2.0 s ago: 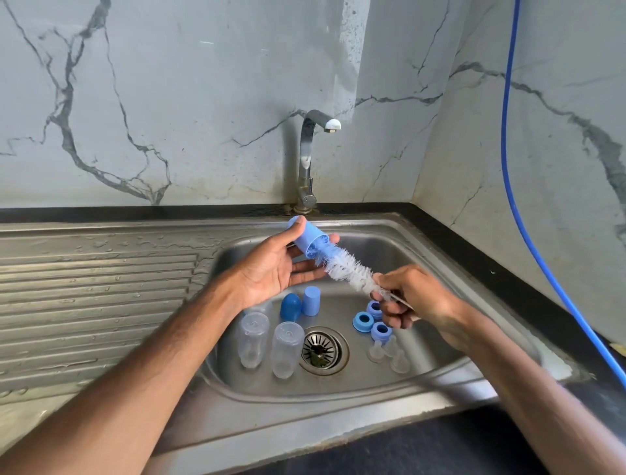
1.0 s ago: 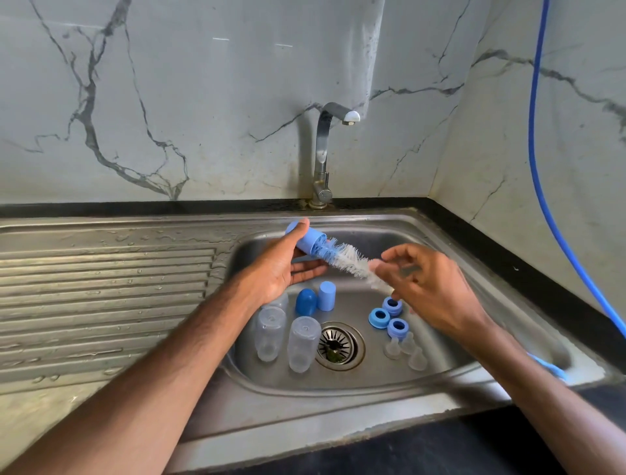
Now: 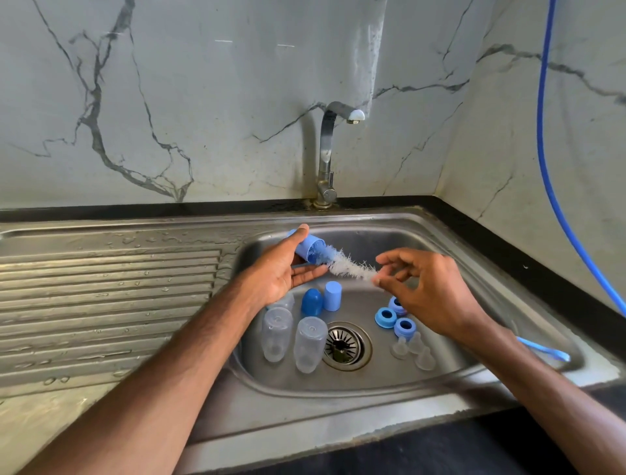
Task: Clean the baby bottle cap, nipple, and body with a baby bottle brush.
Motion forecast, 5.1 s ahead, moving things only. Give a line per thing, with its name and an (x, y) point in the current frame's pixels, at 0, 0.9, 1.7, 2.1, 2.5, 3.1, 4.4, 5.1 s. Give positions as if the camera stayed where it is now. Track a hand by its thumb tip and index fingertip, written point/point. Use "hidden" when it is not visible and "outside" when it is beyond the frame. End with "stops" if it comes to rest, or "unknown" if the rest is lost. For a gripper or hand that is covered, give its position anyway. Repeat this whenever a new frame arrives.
blue and white bottle brush: (358, 269) (368, 267) (374, 261) (377, 254) (380, 254) (386, 251) stops
light blue bottle cap: (309, 247) (295, 235) (321, 259) (321, 252) (311, 248) (325, 245) (329, 237) (342, 244)
left hand: (313, 227)/(314, 244) (303, 218)/(300, 233) (319, 245)/(328, 249) (316, 242)/(329, 244) (305, 233)/(322, 243) (324, 233)/(332, 237) (327, 222)/(343, 235) (341, 232)/(349, 242)
right hand: (376, 280)/(378, 266) (382, 268)/(382, 283) (378, 267)/(375, 241) (382, 263)/(377, 232) (385, 261)/(382, 233) (392, 258)/(392, 231) stops

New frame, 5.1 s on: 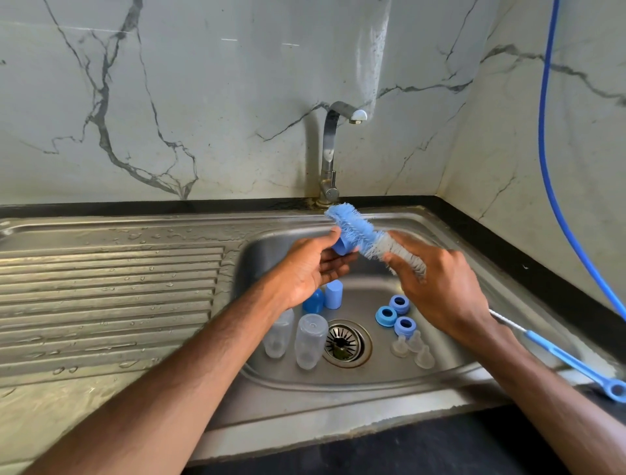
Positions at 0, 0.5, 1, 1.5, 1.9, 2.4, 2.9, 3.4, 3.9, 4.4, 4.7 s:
blue and white bottle brush: (385, 245) (379, 245) (382, 239) (390, 231) (400, 231) (390, 243) (382, 250) (376, 256) (403, 244) (400, 251) (404, 254)
light blue bottle cap: (343, 242) (333, 243) (329, 239) (328, 233) (345, 239) (343, 252) (341, 257) (336, 266) (337, 264) (355, 279) (355, 286)
left hand: (342, 230)/(350, 240) (321, 241)/(344, 250) (324, 248)/(337, 254) (330, 238)/(340, 250) (345, 245)/(353, 237) (351, 267)/(348, 245) (351, 272)/(345, 244) (349, 272)/(345, 250) (343, 281)/(334, 254) (359, 289)/(351, 270) (351, 290)/(351, 274)
right hand: (392, 254)/(392, 227) (387, 257)/(386, 228) (388, 249)/(389, 220) (398, 243)/(400, 213) (405, 241)/(407, 216) (393, 253)/(393, 228) (389, 258)/(388, 233) (383, 263)/(381, 238) (404, 248)/(408, 227) (406, 255)/(404, 246) (409, 256)/(409, 246)

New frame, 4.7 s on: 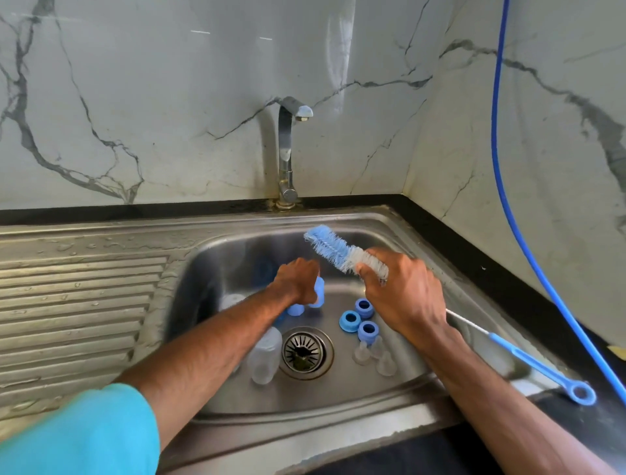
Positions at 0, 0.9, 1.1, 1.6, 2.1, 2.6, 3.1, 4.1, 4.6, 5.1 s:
blue and white bottle brush: (359, 260) (362, 259) (362, 261) (338, 266) (307, 270) (303, 275) (290, 268) (267, 274) (258, 282) (288, 270)
turquoise bottle collar ring: (350, 320) (348, 323) (348, 322) (302, 286) (231, 249) (258, 273) (250, 255) (246, 259) (233, 257) (278, 260)
left hand: (312, 297)/(313, 280) (341, 328)/(346, 311) (341, 324)/(346, 304) (305, 290)/(298, 283) (231, 242)/(240, 247) (268, 259)/(267, 263) (252, 241)/(252, 249) (243, 234)/(253, 249) (223, 234)/(240, 254) (273, 244)/(288, 262)
right hand: (364, 262)/(364, 251) (365, 259)/(369, 252) (365, 263)/(368, 256) (340, 270)/(343, 256) (310, 269)/(306, 250) (307, 277)/(303, 258) (298, 274)/(299, 263) (270, 280)/(291, 288) (256, 285)/(285, 298) (295, 275)/(311, 286)

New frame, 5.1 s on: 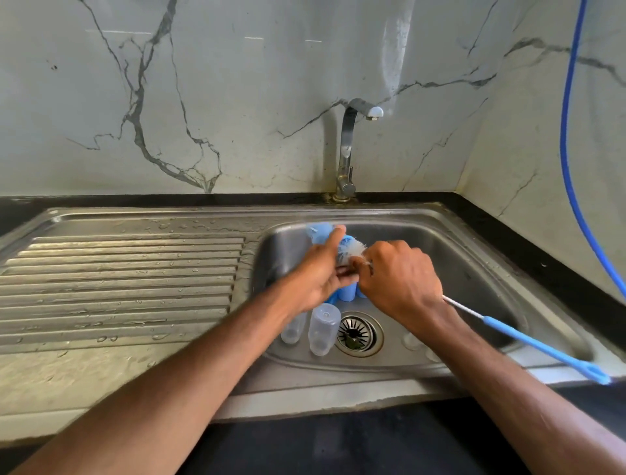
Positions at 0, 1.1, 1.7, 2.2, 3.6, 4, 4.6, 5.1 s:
blue and white bottle brush: (355, 252) (357, 253) (376, 232) (365, 241) (376, 238) (371, 244) (379, 229) (386, 225)
turquoise bottle collar ring: (345, 243) (306, 232) (328, 221) (330, 236) (339, 233) (330, 230) (340, 229) (363, 239)
left hand: (340, 229)/(350, 247) (307, 211)/(312, 229) (325, 223)/(326, 220) (331, 248)/(332, 228) (344, 245)/(350, 229) (334, 232)/(337, 219) (346, 236)/(347, 222) (363, 249)/(365, 231)
right hand: (362, 256)/(375, 267) (360, 258)/(377, 279) (377, 241)/(388, 256) (369, 251)/(373, 256) (380, 247)/(386, 260) (374, 251)/(384, 265) (385, 233)/(381, 238) (388, 231)/(389, 240)

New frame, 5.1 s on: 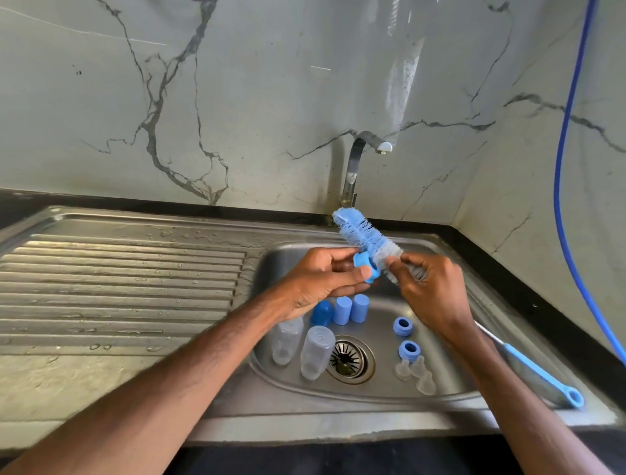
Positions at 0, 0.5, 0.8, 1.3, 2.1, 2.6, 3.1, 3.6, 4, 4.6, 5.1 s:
blue and white bottle brush: (388, 255) (389, 254) (384, 257) (387, 254) (416, 262) (421, 260) (420, 262) (421, 262) (401, 264) (381, 283) (387, 276)
turquoise bottle collar ring: (367, 266) (369, 268) (366, 269) (361, 259) (395, 313) (399, 330) (385, 338) stops
periwinkle bottle collar ring: (402, 326) (402, 326) (402, 326) (402, 326) (402, 326) (402, 326) (407, 328) (413, 313) (379, 293) (331, 260) (372, 272)
left hand: (365, 276)/(368, 258) (368, 289)/(367, 261) (368, 291)/(364, 259) (361, 271)/(360, 250) (401, 328)/(394, 305) (399, 328)/(390, 310) (386, 328)/(398, 321) (407, 318)/(405, 318) (381, 292)/(374, 286) (326, 253)/(328, 259) (373, 267)/(372, 274)
right hand: (390, 260)/(390, 270) (387, 259)/(395, 277) (384, 263)/(396, 284) (387, 257)/(394, 280) (423, 264)/(428, 282) (430, 260)/(441, 286) (428, 260)/(436, 285) (427, 262)/(441, 286) (406, 263)/(415, 284) (384, 284)/(396, 298) (378, 277)/(392, 295)

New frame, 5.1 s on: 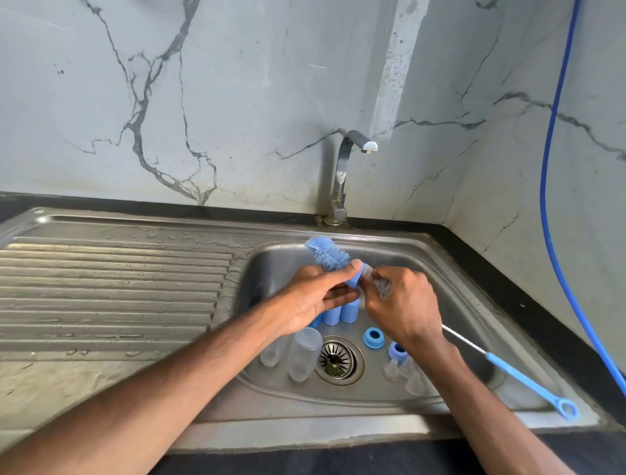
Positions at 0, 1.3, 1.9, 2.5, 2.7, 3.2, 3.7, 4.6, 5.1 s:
blue and white bottle brush: (372, 277) (354, 279) (359, 275) (349, 275) (363, 280) (347, 279) (344, 284) (358, 269) (360, 269)
periwinkle bottle collar ring: (357, 273) (318, 249) (335, 252) (331, 251) (360, 267) (322, 249) (261, 236) (330, 264) (336, 271)
left hand: (358, 268)/(358, 275) (314, 241)/(317, 251) (334, 244)/(339, 255) (330, 241)/(334, 253) (355, 262)/(361, 275) (324, 240)/(326, 253) (261, 228)/(265, 239) (347, 280)/(344, 257) (348, 288)/(342, 262)
right hand: (363, 278)/(377, 296) (357, 281)/(370, 297) (362, 274)/(373, 300) (361, 280)/(361, 297) (368, 280)/(366, 294) (362, 291)/(357, 302) (361, 300)/(369, 313) (370, 275)/(378, 293) (370, 277)/(381, 296)

